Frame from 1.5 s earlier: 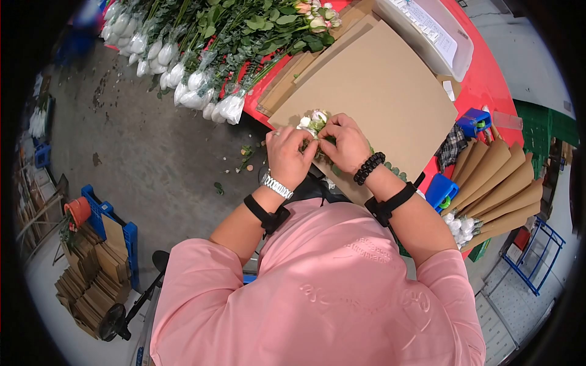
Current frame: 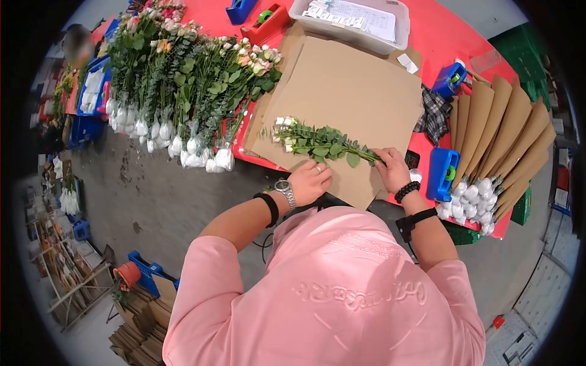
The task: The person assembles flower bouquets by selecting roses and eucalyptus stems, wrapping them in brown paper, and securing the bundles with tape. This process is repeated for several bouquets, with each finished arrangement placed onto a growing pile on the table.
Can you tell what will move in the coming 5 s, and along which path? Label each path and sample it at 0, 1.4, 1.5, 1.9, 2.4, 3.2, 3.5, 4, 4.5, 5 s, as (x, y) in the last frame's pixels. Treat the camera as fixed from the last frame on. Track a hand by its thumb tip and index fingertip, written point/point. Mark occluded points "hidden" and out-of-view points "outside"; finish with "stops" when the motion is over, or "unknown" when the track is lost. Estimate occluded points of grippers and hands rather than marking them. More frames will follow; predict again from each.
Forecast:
white rose and eucalyptus bouquet: (331, 145) (360, 159) (357, 164) (364, 176) (391, 212) (378, 186) (360, 199) (383, 213) (420, 218) (447, 230)
brown wrapping paper sheet: (346, 117) (341, 155) (333, 151) (329, 153) (358, 202) (359, 162) (337, 189) (360, 222) (410, 225) (431, 242)
left hand: (321, 187)/(329, 179) (347, 171)/(345, 155) (347, 174)/(347, 157) (356, 191)/(357, 171) (388, 225)/(384, 206) (400, 227)/(399, 220) (391, 231)/(390, 216) (388, 226)/(380, 210) (424, 230)/(413, 214) (460, 236)/(450, 227)
right hand: (378, 162)/(375, 151) (367, 167)/(375, 158) (364, 176)/(372, 167) (371, 192)/(382, 184) (398, 222)/(408, 212) (399, 238)/(404, 227) (390, 226)/(399, 217) (450, 186)/(452, 188) (436, 207)/(432, 210) (457, 224)/(455, 227)

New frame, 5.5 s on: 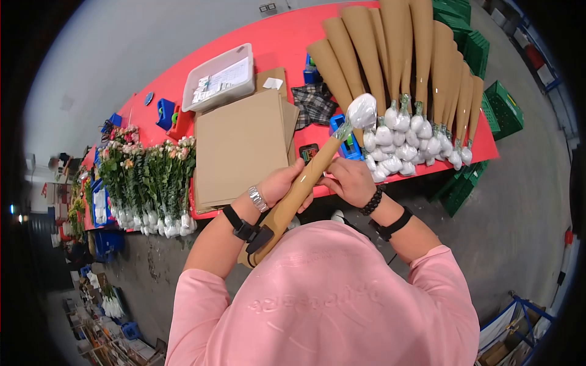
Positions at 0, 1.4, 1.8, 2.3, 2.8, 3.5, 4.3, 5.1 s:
white rose and eucalyptus bouquet: (300, 190) (354, 69) hidden hidden hidden hidden hidden hidden
brown wrapping paper sheet: (289, 203) (348, 55) hidden hidden hidden hidden hidden hidden
orange rose and eucalyptus bouquet: (131, 190) (131, 190) (131, 190) (133, 189) (130, 199) (242, 185) (265, 93) (224, 160)
left hand: (302, 159)/(317, 185) (192, 243)/(191, 243) (143, 208)/(143, 209) (138, 203)/(134, 203) (139, 216)/(138, 210) (215, 172)/(229, 156) (244, 198)/(241, 180) (230, 199)/(230, 197)
right hand: (320, 184)/(325, 170) (361, 106)/(365, 89) (326, 168)/(332, 158) (330, 209)/(337, 205) (246, 189)/(250, 182) (233, 162)/(219, 167) (239, 170)/(228, 166) (250, 162)/(251, 156)

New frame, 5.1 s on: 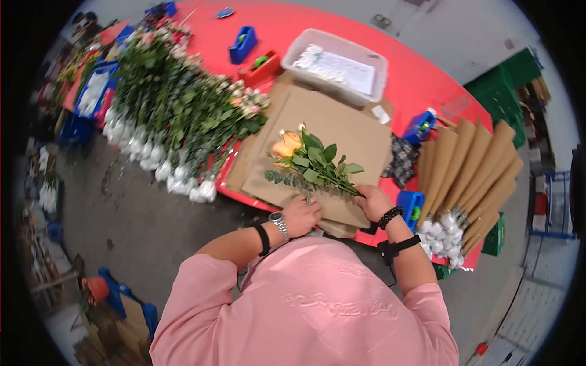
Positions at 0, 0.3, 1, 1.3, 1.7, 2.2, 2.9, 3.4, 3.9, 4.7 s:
orange rose and eucalyptus bouquet: (325, 172) (315, 184) (322, 171) (322, 172) (322, 188) (315, 197) (353, 233) (363, 250) (363, 257) (369, 249)
brown wrapping paper sheet: (322, 156) (321, 158) (297, 164) (300, 159) (295, 179) (290, 182) (324, 213) (336, 234) (331, 257) (342, 254)
left hand: (314, 221)/(314, 218) (314, 204)/(315, 198) (335, 168)/(330, 157) (336, 181)/(338, 171) (325, 201)/(328, 190) (320, 215)/(323, 207) (352, 254)/(350, 238) (367, 266)/(367, 251) (363, 269)/(357, 252) (374, 264)/(362, 249)
right hand: (358, 199)/(357, 191) (347, 206)/(345, 196) (339, 189)/(350, 177) (339, 201)/(350, 186) (339, 209)/(348, 200) (338, 222)/(351, 216) (367, 253)/(378, 248) (391, 260)/(389, 250) (418, 230)/(422, 229) (411, 244)/(406, 251)

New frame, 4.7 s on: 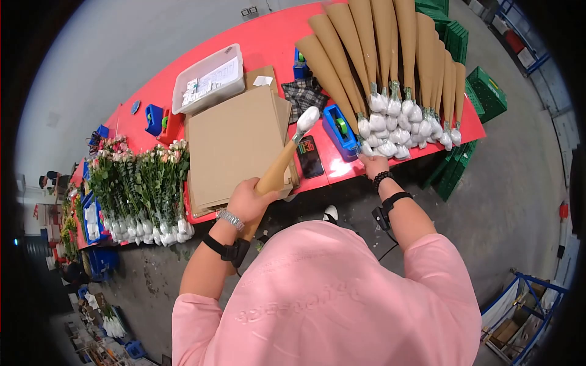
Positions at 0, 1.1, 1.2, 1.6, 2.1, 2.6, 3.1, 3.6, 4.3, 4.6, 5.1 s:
orange rose and eucalyptus bouquet: (268, 185) (231, 234) (233, 230) (275, 206) (353, 143) (464, 102) (459, 98) (459, 98) hidden hidden hidden
brown wrapping paper sheet: (256, 205) (226, 248) (227, 245) (262, 218) (319, 135) (466, 85) (459, 88) (459, 88) hidden hidden hidden
pink rose and eucalyptus bouquet: hidden hidden hidden hidden hidden hidden hidden (128, 186) (119, 183) (111, 187) (118, 162)
left hand: (277, 194)/(266, 189) (217, 214)/(241, 234) (218, 212)/(245, 236) (283, 215)/(283, 206) (352, 156)/(351, 137) (263, 192)/(258, 186) (225, 235)/(222, 238) (175, 220)/(176, 223) (131, 192)/(127, 193) (127, 198)/(126, 198) (150, 181)/(152, 175)
right hand: (360, 155)/(363, 165) (218, 246)/(224, 229) (224, 248)/(223, 224) (284, 221)/(286, 202) (380, 160)/(381, 147) (463, 113)/(467, 114) (461, 138)/(464, 138) (448, 171)/(455, 173) (370, 227)/(383, 225) (337, 205)/(341, 203) (194, 179)/(192, 166)

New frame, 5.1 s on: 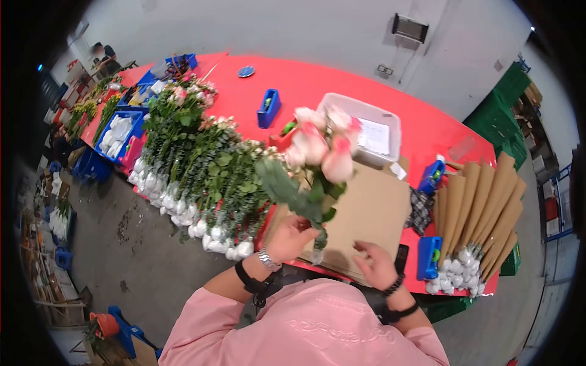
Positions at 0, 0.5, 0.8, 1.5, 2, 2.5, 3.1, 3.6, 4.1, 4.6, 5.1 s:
pink rose and eucalyptus bouquet: (316, 188) (442, 268) (453, 283) (388, 225) (339, 243) (356, 234) (359, 245) (359, 251) (378, 268) (407, 290) (424, 304)
brown wrapping paper sheet: (359, 215) (359, 215) (359, 215) (344, 221) (351, 215) (342, 237) (324, 241) (326, 243) (332, 256) (343, 264) (352, 283)
left hand: (320, 231)/(323, 224) (419, 268)/(422, 255) (421, 278)/(425, 263) (350, 269)/(357, 252) (347, 253)/(347, 250) (343, 228)/(338, 226) (363, 254)/(364, 246) (358, 261)/(359, 251) (361, 276)/(356, 264) (389, 296)/(383, 281) (399, 306)/(396, 294)
right hand: (359, 257)/(362, 243) (408, 277)/(412, 261) (438, 269)/(437, 257) (407, 252)/(406, 238) (375, 256)/(367, 249) (371, 254)/(379, 239) (374, 256)/(381, 249) (372, 266)/(378, 261) (377, 273)/(384, 265) (398, 292)/(404, 285) (417, 297)/(415, 293)

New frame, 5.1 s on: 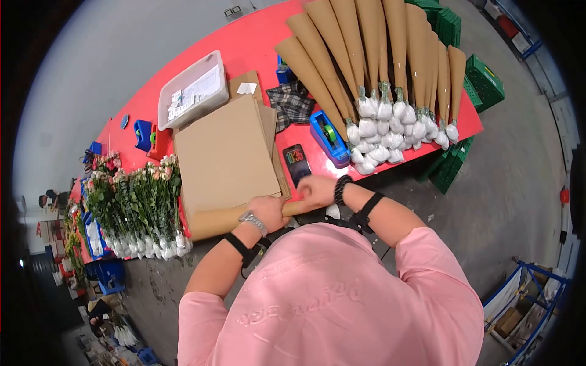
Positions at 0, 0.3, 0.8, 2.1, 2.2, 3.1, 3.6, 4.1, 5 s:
pink rose and eucalyptus bouquet: (273, 212) (265, 219) (266, 204) (312, 213) (329, 206) (451, 92) (419, 80) hidden hidden
brown wrapping paper sheet: (243, 220) (242, 236) (256, 225) (278, 220) (287, 210) (452, 79) (419, 64) hidden hidden
pink rose bouquet with white buds: hidden hidden hidden hidden hidden hidden (131, 220) (121, 213) (106, 204)
left hand: (288, 220)/(279, 208) (271, 228)/(260, 217) (274, 216)/(262, 208) (323, 217)/(311, 209) (338, 210)/(325, 202) (260, 248)/(257, 249) (181, 242)/(182, 243) (136, 219)/(131, 219) (143, 223)/(141, 215)
right hand: (302, 199)/(308, 193) (334, 143)/(341, 140) (339, 170)/(340, 175) (331, 222)/(336, 201) (350, 216)/(353, 195) (441, 116)/(442, 119) (391, 116)/(396, 105) (316, 195)/(321, 188) (226, 203)/(226, 193)

